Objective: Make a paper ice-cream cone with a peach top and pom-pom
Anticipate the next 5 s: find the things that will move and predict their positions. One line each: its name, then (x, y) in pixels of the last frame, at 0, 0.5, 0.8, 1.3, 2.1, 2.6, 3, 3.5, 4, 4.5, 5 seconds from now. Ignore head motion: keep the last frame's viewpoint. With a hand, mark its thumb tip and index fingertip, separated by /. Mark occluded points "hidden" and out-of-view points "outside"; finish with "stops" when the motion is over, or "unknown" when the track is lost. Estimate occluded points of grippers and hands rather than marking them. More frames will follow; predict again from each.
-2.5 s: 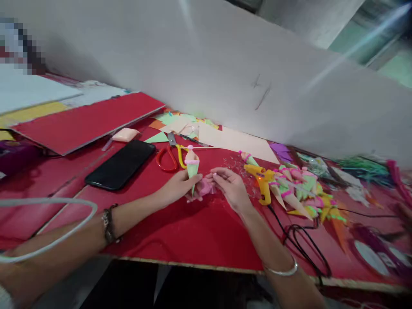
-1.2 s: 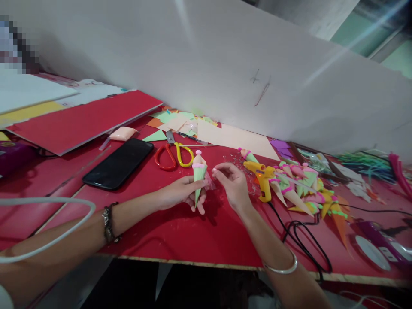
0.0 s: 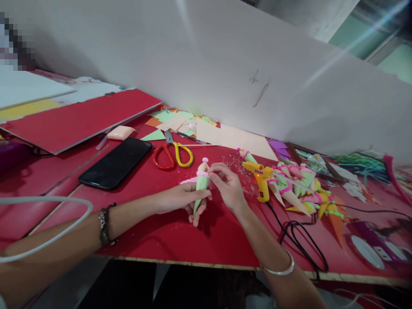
green paper cone with peach top and pink trim: (202, 181) (200, 178) (189, 165) (186, 161) (189, 162) (190, 162) (190, 161) (192, 162) (202, 173) (195, 174) (199, 178)
small plastic bag of pink clay: (190, 181) (197, 183) (201, 184) (196, 186) (195, 187) (197, 186) (197, 187) (198, 186) hidden hidden hidden
left hand: (212, 191)/(210, 201) (210, 189)/(204, 198) (202, 173)/(197, 184) (197, 168)/(194, 177) (197, 169)/(195, 179) (198, 170)/(195, 180) (199, 170)/(196, 180) (200, 172)/(197, 181) (209, 182)/(212, 189) (210, 191)/(207, 190) (212, 193)/(212, 188)
right hand: (211, 173)/(208, 174) (216, 169)/(210, 164) (209, 180)/(204, 177) (208, 183)/(205, 178) (206, 189)/(202, 186) (218, 171)/(216, 172) (216, 172)/(213, 166) (215, 171)/(213, 167) (218, 169)/(215, 164) (213, 172)/(211, 167) (218, 169)/(216, 165)

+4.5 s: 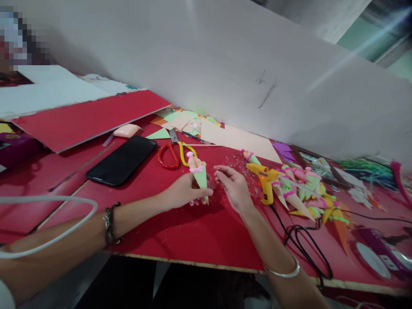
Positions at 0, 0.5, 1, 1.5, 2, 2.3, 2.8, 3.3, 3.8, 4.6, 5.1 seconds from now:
green paper cone with peach top and pink trim: (200, 174) (203, 179) (206, 183) (206, 183) (207, 185) (206, 185) (194, 167) (194, 165) (197, 168) (193, 162) (191, 168)
small plastic bag of pink clay: hidden hidden hidden hidden (196, 180) (196, 180) (201, 186) (200, 190) (211, 177) (202, 183) (204, 181)
left hand: (214, 192)/(211, 191) (216, 194)/(216, 189) (218, 197)/(213, 199) (218, 199)/(212, 200) (218, 201)/(212, 205) (218, 202)/(212, 207) (206, 176)/(202, 187) (205, 176)/(200, 184) (208, 178)/(203, 188) (203, 173)/(203, 181) (209, 178)/(202, 188)
right hand: (218, 173)/(215, 168) (223, 170)/(221, 166) (213, 175)/(209, 173) (213, 176)/(211, 173) (214, 176)/(212, 176) (212, 177)/(212, 174) (216, 179)/(211, 177) (210, 188)/(204, 184) (220, 174)/(218, 175) (222, 172)/(218, 169) (224, 169)/(222, 178)

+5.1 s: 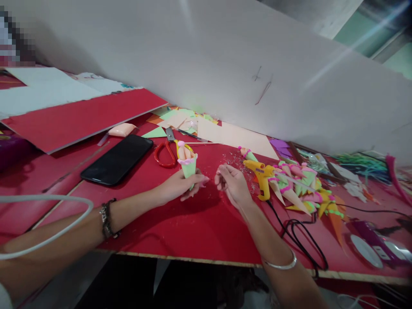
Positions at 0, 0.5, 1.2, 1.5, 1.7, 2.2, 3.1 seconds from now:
green paper cone with peach top and pink trim: (188, 166) (191, 169) (196, 175) (198, 175) (199, 177) (199, 179) (199, 174)
small plastic bag of pink clay: (200, 179) (184, 171) stops
left hand: (206, 176)/(199, 186) (204, 183)/(197, 194) (205, 196)/(199, 200) (205, 197)/(199, 200) (206, 198)/(200, 201) (207, 200)/(200, 203) (206, 189)/(199, 194)
right hand: (221, 166)/(219, 175) (220, 166)/(214, 168) (216, 172)/(218, 167) (215, 173)/(215, 169) (212, 175)/(211, 173) (211, 175)/(209, 170) (210, 180)/(210, 170)

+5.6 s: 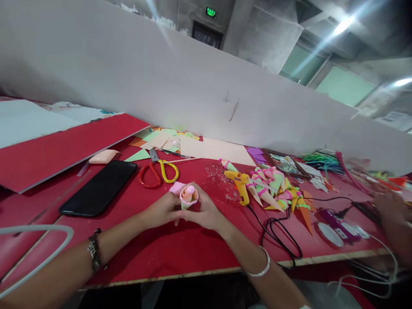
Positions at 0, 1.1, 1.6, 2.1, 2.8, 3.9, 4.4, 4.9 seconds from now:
green paper cone with peach top and pink trim: (189, 197) (305, 184) (292, 186) hidden hidden hidden hidden hidden
green paper cone with pink trim: (229, 166) (229, 166) (229, 166) (229, 166) (229, 166) (251, 139) hidden hidden
left hand: (189, 214)/(184, 220) (188, 207)/(187, 209) (184, 199)/(179, 206) (182, 196)/(181, 202) (181, 200)/(187, 183) stops
right hand: (177, 216)/(179, 193) (296, 184)/(292, 193) (288, 187)/(290, 197) (327, 166)/(331, 163) (181, 165)/(180, 160) (248, 140)/(249, 139) (283, 170)/(286, 169) unknown

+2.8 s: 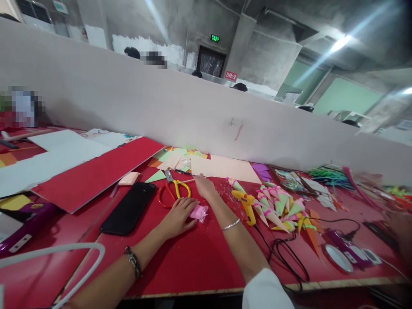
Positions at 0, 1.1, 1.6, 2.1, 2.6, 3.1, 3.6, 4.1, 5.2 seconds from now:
green paper cone with pink trim: (236, 185) (257, 160) hidden hidden hidden hidden hidden hidden hidden
peach paper sheet: (203, 166) (203, 166) (203, 166) (203, 166) (203, 166) (203, 166) (209, 158) (221, 163) (191, 260)
left hand: (196, 220)/(201, 204) (196, 218)/(200, 205) (197, 218)/(200, 205) (197, 218)/(200, 206) (198, 219)/(198, 204) (198, 221)/(199, 205) (198, 220)/(199, 205) (184, 203)/(184, 198) (173, 275)/(190, 248)
right hand: (194, 186)/(193, 181) (254, 161)/(255, 160) (290, 190)/(292, 189) unknown

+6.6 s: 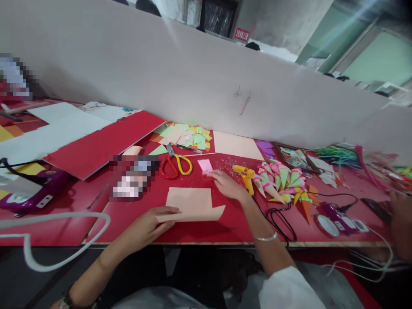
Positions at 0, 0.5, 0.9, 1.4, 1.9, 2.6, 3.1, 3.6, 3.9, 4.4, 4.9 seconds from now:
left hand: (173, 221)/(183, 215) (178, 220)/(175, 220) (173, 214)/(167, 221) (170, 214)/(165, 223) (194, 229)/(203, 215) (179, 257)/(193, 227) unknown
right hand: (217, 180)/(206, 176) (212, 217)/(207, 219) (212, 213)/(214, 222) (213, 212)/(216, 223) (213, 212)/(214, 221) (214, 212)/(213, 219) (182, 239)/(174, 227) (209, 239)/(201, 227) (218, 237)/(209, 227) stops

